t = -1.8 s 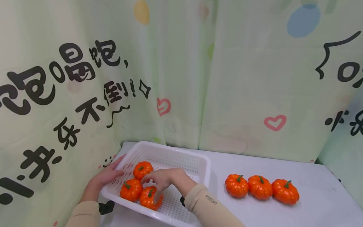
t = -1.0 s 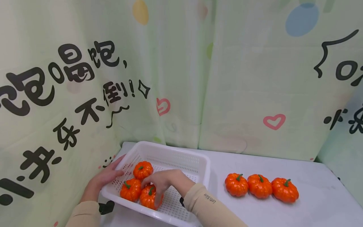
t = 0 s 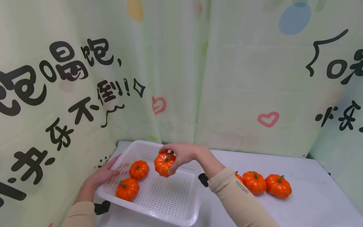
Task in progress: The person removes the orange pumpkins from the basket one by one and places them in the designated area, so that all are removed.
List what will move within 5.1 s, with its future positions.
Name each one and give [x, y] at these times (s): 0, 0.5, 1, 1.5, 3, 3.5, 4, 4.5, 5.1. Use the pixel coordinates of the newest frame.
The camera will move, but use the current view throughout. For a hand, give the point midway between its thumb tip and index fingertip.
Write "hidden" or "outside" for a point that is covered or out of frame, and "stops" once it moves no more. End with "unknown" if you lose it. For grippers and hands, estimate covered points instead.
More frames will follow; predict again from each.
orange toy pumpkin: [165, 165] [191, 158] [211, 163] [222, 179] [236, 205] stops
right hand: [170, 163] [193, 156] [214, 160] [224, 175] [237, 202] [238, 203] [238, 194] [234, 178] [212, 156]

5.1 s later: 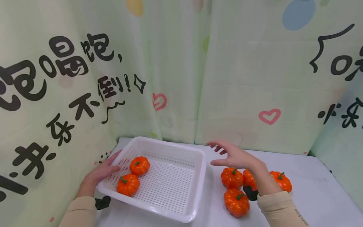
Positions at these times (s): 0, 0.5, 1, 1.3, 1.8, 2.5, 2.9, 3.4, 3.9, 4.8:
orange toy pumpkin: [140, 166] [140, 166] [140, 166] [140, 166] [140, 166] [139, 166] [138, 166] [138, 165] [144, 158] [169, 149]
right hand: [213, 153] [189, 144] [170, 144] [161, 146] [151, 155] [142, 164] [142, 165] [142, 162] [147, 156] [171, 148]

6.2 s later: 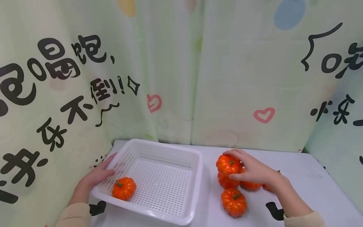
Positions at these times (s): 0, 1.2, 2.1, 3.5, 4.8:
orange toy pumpkin: [229, 166] [259, 193] [259, 200] stops
right hand: [229, 164] [256, 191] [258, 198] [249, 174] [206, 151]

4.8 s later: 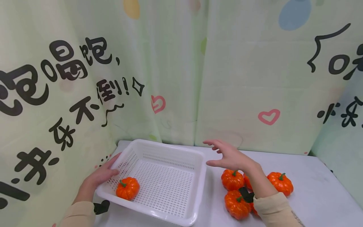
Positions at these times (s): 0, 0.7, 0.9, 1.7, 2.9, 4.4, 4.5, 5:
orange toy pumpkin: [128, 189] [128, 189] [128, 189] [128, 189] [128, 189] [130, 189] [130, 189] [133, 182]
right hand: [209, 152] [186, 144] [179, 144] [153, 152] [138, 174] [135, 187] [135, 187] [138, 180]

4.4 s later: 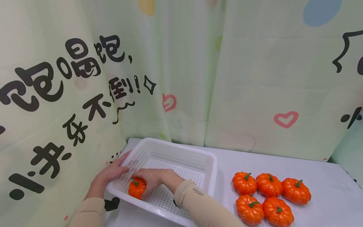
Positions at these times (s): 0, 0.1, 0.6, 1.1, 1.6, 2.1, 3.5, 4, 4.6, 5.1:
orange toy pumpkin: [137, 188] [137, 188] [141, 181] [146, 174] [156, 167] [177, 157] [267, 165] [294, 185] [308, 206] [309, 215]
right hand: [142, 187] [142, 187] [146, 180] [150, 173] [160, 166] [180, 158] [267, 164] [293, 181] [307, 200] [309, 208]

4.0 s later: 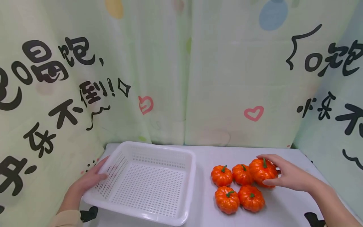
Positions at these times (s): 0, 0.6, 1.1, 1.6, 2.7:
orange toy pumpkin: [263, 172] [275, 189] [277, 196] [276, 198] [277, 199]
right hand: [261, 168] [274, 183] [276, 191] [275, 193] [278, 181]

